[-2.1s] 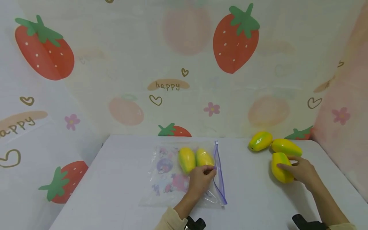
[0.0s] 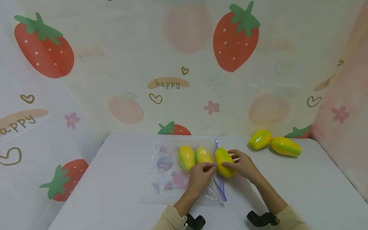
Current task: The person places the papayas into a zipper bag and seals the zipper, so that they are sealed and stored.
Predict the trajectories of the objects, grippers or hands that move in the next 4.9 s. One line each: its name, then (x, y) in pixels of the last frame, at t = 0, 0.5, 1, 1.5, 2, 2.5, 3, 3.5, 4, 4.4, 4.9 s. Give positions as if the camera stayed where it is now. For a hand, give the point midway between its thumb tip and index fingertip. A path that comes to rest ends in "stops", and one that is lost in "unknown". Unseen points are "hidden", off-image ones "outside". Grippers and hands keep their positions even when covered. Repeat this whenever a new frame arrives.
yellow-green papaya: (225, 162) (219, 162) (214, 161) (210, 157) stops
yellow-green papaya: (186, 158) (183, 157) (178, 156) (175, 156) stops
yellow-green papaya: (204, 158) (199, 158) (195, 157) (192, 157) stops
right hand: (220, 155) (215, 154) (213, 155) (211, 153) (211, 152) (219, 148) (233, 141) (246, 133) (253, 131) stops

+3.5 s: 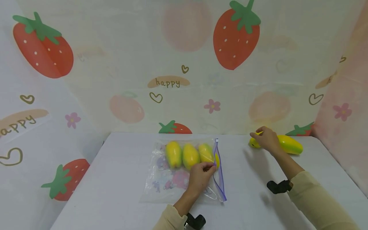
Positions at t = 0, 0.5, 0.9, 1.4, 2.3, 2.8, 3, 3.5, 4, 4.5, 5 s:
yellow-green papaya: (260, 139) (261, 138) (261, 138) (260, 137) (259, 138) (258, 138) (255, 140) (249, 148) (242, 157) (239, 169) (231, 178)
right hand: (247, 132) (254, 129) (256, 130) (253, 132) (251, 133) (251, 133) (249, 134) (244, 142) (237, 150) (233, 161) (224, 170)

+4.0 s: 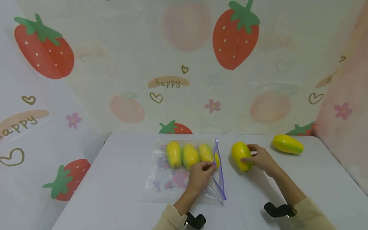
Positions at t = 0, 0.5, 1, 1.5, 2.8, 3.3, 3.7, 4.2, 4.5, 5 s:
yellow-green papaya: (242, 157) (239, 169) (231, 178) (228, 179) (215, 177) (208, 178) stops
right hand: (237, 150) (233, 161) (224, 170) (221, 172) (220, 169) (213, 171) (218, 165) (226, 160) (231, 154) (244, 146)

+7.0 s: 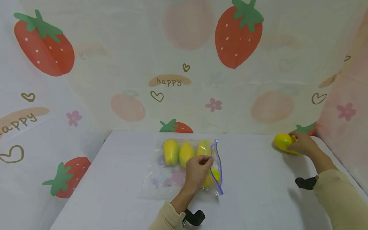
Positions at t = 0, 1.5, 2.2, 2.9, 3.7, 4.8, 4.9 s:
yellow-green papaya: (287, 143) (277, 150) (265, 154) (253, 159) (238, 175) (219, 176) (217, 176)
right hand: (279, 140) (269, 147) (258, 150) (247, 155) (232, 170) (215, 170) (214, 171)

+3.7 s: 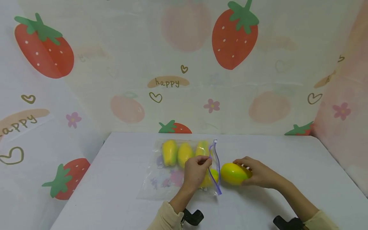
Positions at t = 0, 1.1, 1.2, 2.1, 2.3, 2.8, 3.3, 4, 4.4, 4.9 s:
yellow-green papaya: (236, 174) (217, 174) (216, 175) (210, 179) (208, 179) (204, 182) (204, 183) (201, 183) stops
right hand: (231, 170) (213, 170) (212, 171) (213, 173) (213, 174) (211, 175) (211, 176) (216, 166) (221, 156) (222, 145)

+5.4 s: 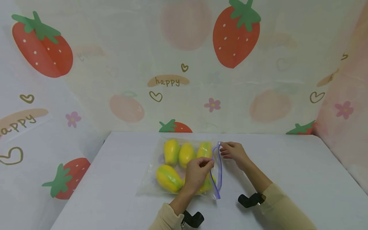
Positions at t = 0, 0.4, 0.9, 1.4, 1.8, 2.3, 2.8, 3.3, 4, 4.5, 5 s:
left hand: (210, 158) (210, 159) (213, 166) (214, 169) (207, 140) (212, 127) (210, 127) (213, 131) (212, 133) (211, 128) (212, 133)
right hand: (216, 142) (213, 143) (214, 140) (214, 140) (213, 138) stops

